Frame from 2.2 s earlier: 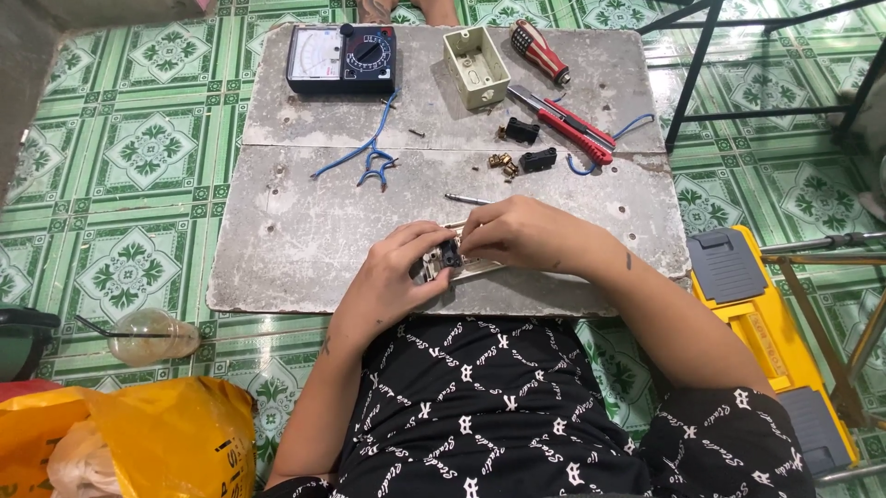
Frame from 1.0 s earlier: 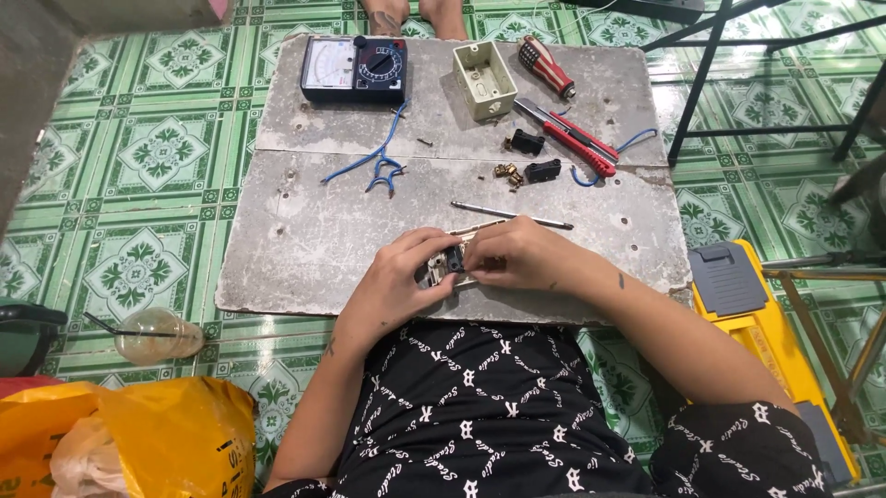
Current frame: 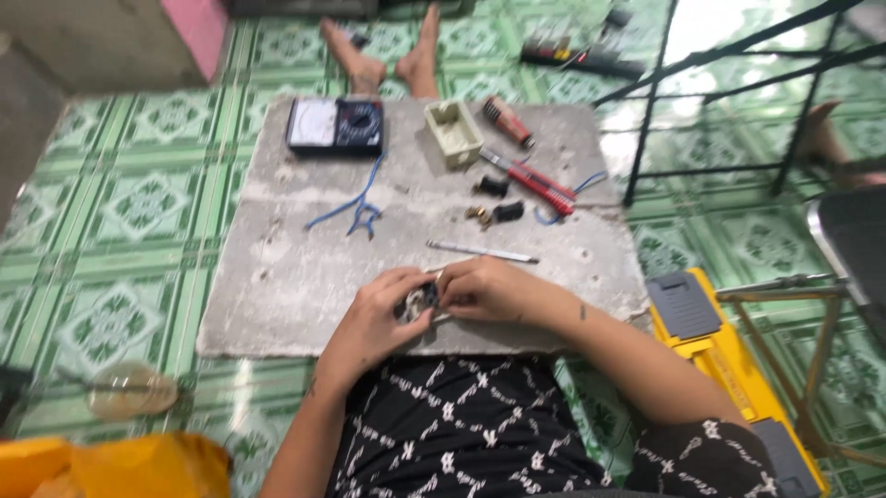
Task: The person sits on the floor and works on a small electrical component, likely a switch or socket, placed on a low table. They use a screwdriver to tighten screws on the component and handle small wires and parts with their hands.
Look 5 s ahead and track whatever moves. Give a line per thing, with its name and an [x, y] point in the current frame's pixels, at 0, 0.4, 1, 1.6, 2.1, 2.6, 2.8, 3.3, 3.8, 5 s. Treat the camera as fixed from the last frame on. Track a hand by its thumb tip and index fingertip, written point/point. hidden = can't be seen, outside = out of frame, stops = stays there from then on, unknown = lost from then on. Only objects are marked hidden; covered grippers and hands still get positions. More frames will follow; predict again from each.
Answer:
metal screwdriver shaft: [482, 252] [482, 252] [482, 252] [476, 247] [475, 227] [411, 246] [412, 252] [421, 258] [431, 262] [462, 276]
left hand: [430, 316]/[432, 281] [429, 318]/[434, 283] [435, 310]/[438, 277] [431, 311]/[438, 278] [432, 311]/[438, 275] [435, 310]/[439, 282] [436, 309]/[438, 285] [433, 310]/[437, 291] [433, 307]/[436, 289] [442, 306]/[445, 299]
right hand: [446, 314]/[444, 310] [448, 314]/[447, 311] [454, 299]/[447, 298] [485, 251]/[480, 246] [486, 237]/[475, 223] [428, 267]/[406, 249] [425, 271]/[409, 255] [424, 278]/[408, 262] [425, 283]/[433, 267] [430, 280]/[428, 276]

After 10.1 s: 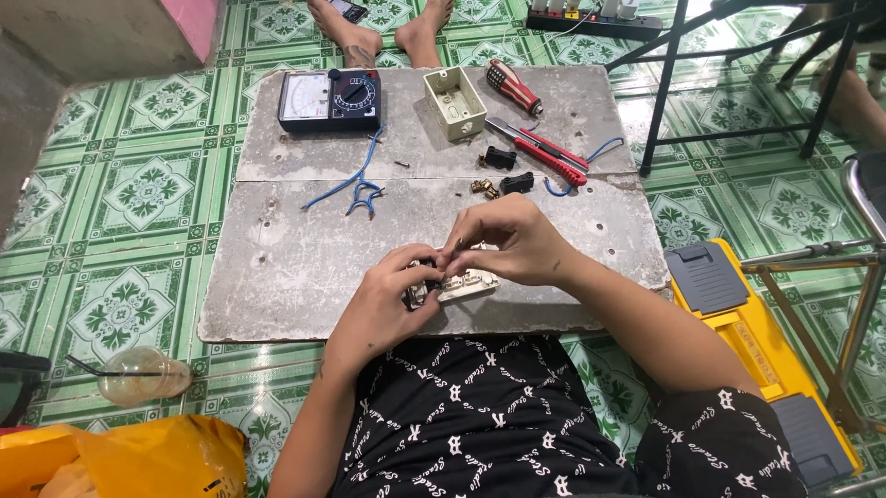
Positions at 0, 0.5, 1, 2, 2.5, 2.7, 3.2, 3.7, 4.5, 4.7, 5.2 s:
left hand: [436, 295]/[445, 284] [435, 293]/[448, 267] [439, 295]/[446, 255] [435, 293]/[445, 269] [437, 294]/[443, 271] [435, 294]/[443, 270] [435, 293]/[444, 271] [434, 294]/[446, 279] stops
right hand: [442, 266]/[443, 259] [440, 266]/[439, 260] [439, 267]/[437, 267] [435, 276]/[435, 273] [443, 251]/[435, 250] [444, 254]/[440, 251] [445, 254]/[438, 251] [443, 249]/[435, 252] [442, 249]/[435, 252] [441, 263]/[441, 262] [444, 246]/[438, 246]

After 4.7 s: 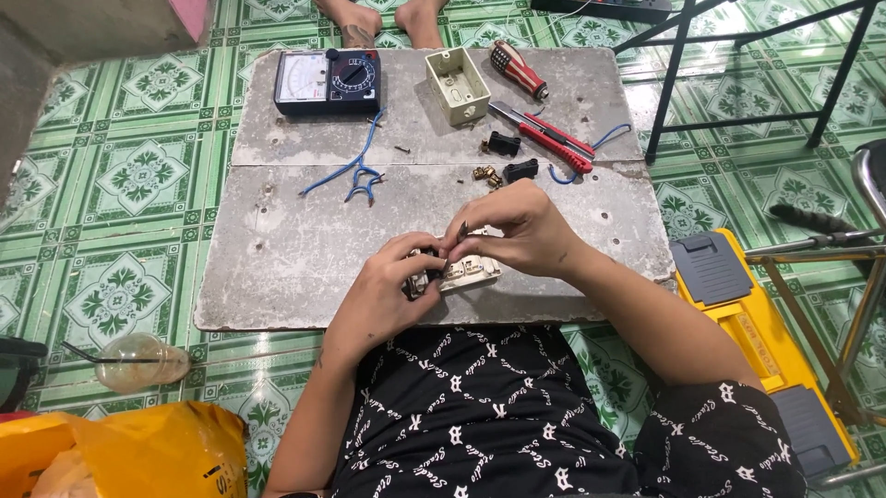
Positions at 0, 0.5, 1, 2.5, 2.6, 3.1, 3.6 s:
metal screwdriver shaft: [455, 246] [458, 237] [460, 242] [463, 243] [463, 243] [461, 239] [471, 238]
right hand: [443, 253]/[443, 252] [447, 236]/[440, 235] [446, 256]/[449, 252] [451, 249]/[449, 250] [450, 251]/[450, 251] [446, 246]/[444, 243] [459, 228]/[461, 233]

